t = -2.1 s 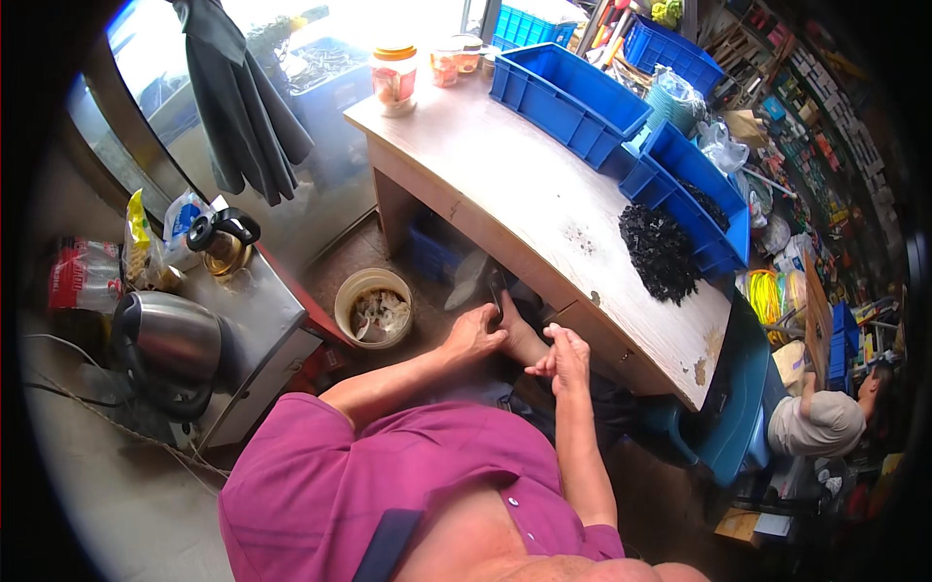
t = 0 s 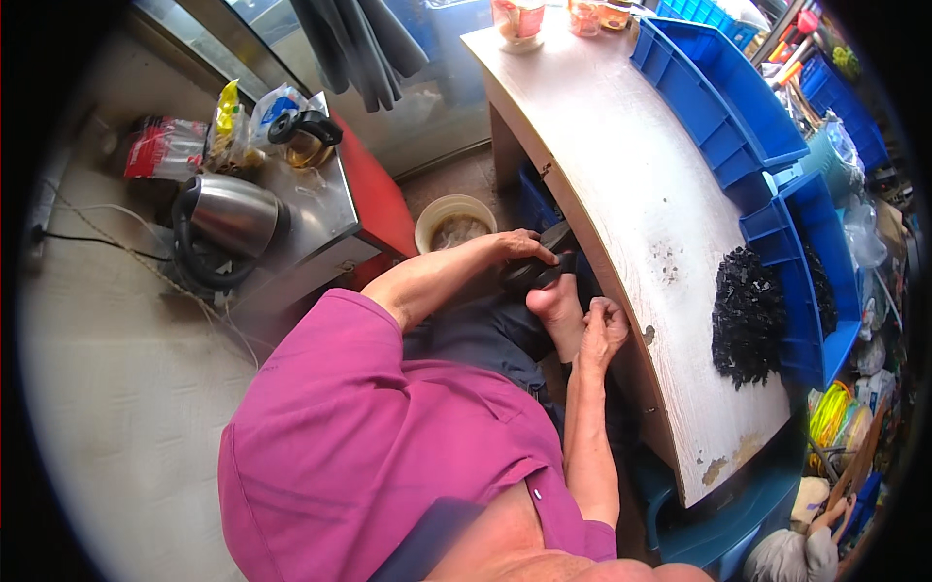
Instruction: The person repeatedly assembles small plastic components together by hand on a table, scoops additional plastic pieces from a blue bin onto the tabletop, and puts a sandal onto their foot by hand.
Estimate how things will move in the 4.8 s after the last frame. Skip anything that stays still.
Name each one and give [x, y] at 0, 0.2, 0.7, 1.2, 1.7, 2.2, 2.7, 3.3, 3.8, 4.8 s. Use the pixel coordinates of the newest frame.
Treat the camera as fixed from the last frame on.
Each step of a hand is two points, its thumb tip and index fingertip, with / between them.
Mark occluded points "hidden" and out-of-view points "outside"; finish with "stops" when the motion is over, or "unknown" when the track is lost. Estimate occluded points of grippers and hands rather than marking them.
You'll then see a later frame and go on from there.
black sandal: [545, 253] [536, 252] [517, 251] [511, 256] [535, 256] [522, 249] [523, 242] [519, 248] [523, 245] [525, 258]
left hand: [554, 262]/[542, 251] [546, 257]/[531, 248] [536, 263]/[508, 264] [524, 255]/[515, 270] [554, 255]/[539, 265] [536, 265]/[513, 272] [538, 283]/[528, 276] [517, 288]/[524, 274] [517, 273]/[518, 265] [535, 258]/[531, 258]
right hand: [597, 299]/[594, 302] [583, 298]/[589, 296] [531, 317]/[549, 296] [526, 323]/[551, 305] [537, 320]/[565, 309] [523, 321]/[555, 305] [527, 305]/[556, 296] [528, 300]/[555, 280] [528, 309]/[560, 299] [528, 310]/[559, 300]

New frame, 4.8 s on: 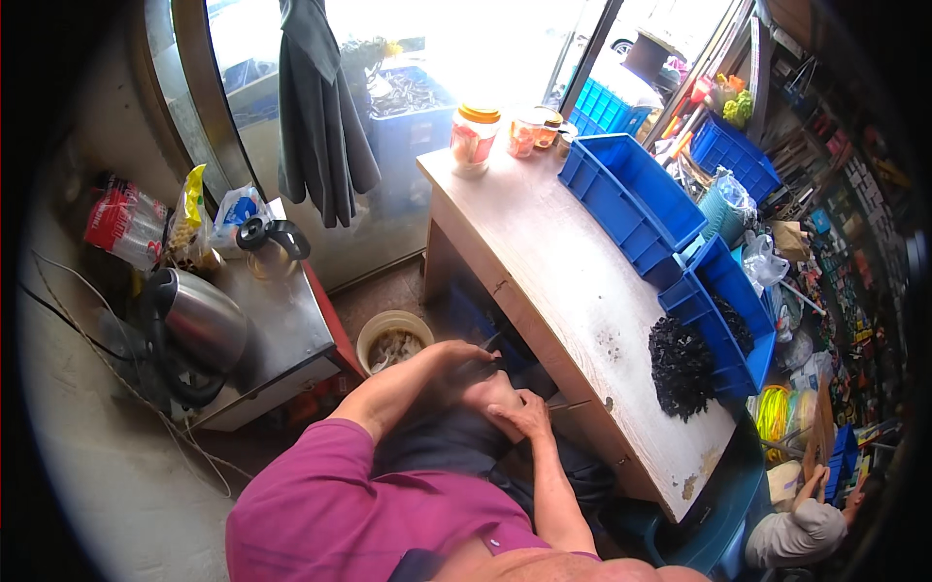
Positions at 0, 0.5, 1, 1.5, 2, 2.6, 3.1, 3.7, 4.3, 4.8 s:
black sandal: [478, 364] [475, 353] [477, 372] [475, 369] [474, 368] [479, 374] [496, 381] [523, 413] hidden hidden
left hand: [489, 363]/[482, 363] [494, 370]/[485, 371] [488, 364]/[483, 373] [455, 398]/[456, 387] [464, 411]/[453, 386] [491, 423]/[486, 431] [498, 425]/[505, 423] [529, 446]/[515, 453] [445, 412]/[441, 391] [409, 428]/[406, 427]
right hand: [492, 409]/[514, 396] [493, 411]/[514, 397] [491, 410]/[512, 397] [492, 406]/[516, 395] [495, 407]/[516, 394] [496, 408]/[517, 400] [514, 418]/[535, 408] [536, 449]/[558, 445] [533, 468]/[545, 473] [514, 458]/[524, 461]

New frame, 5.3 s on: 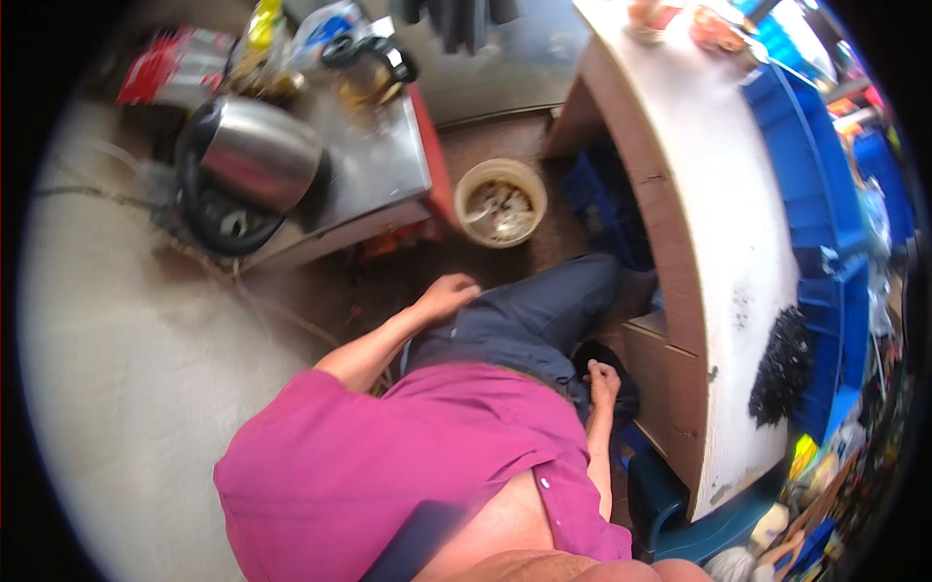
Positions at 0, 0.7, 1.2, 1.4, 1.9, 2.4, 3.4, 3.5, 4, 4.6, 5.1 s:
left hand: [476, 292]/[473, 289] [550, 288]/[550, 274] [625, 249]/[638, 230] [623, 190]/[635, 174] [713, 119]/[712, 112] [714, 130]/[711, 124] [708, 133]/[705, 126] [709, 135]/[706, 127] [712, 138]/[709, 128] [710, 133]/[709, 125] [699, 120]/[698, 114]
right hand: [591, 360]/[591, 365] [614, 373]/[602, 380] [619, 382]/[607, 384] [617, 383]/[605, 387] [619, 395]/[605, 394] [618, 410]/[610, 407] [600, 440]/[592, 436] [598, 446]/[590, 443] stops

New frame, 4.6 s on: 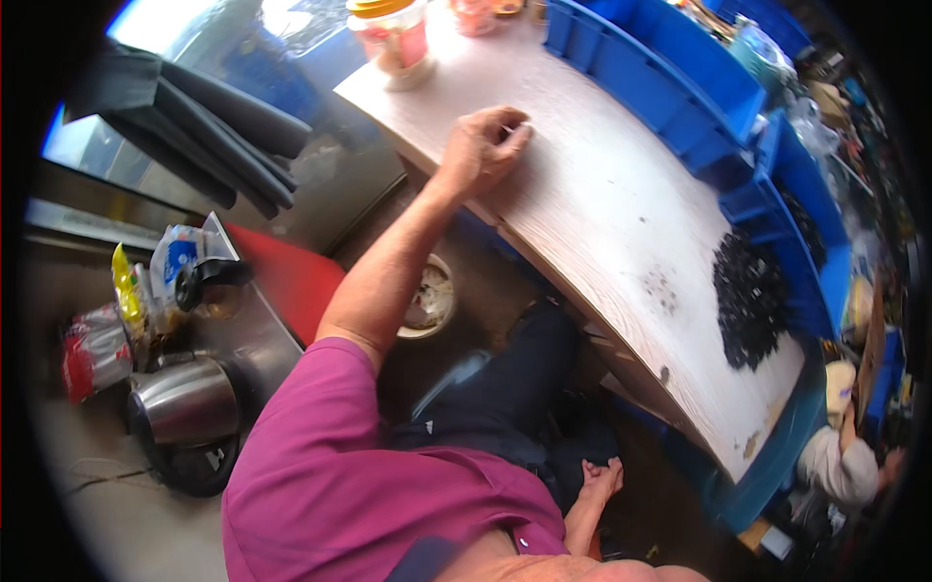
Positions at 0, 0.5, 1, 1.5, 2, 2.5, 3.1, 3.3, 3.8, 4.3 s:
left hand: [529, 131]/[526, 120] [516, 119]/[514, 111] [498, 107]/[499, 100] stops

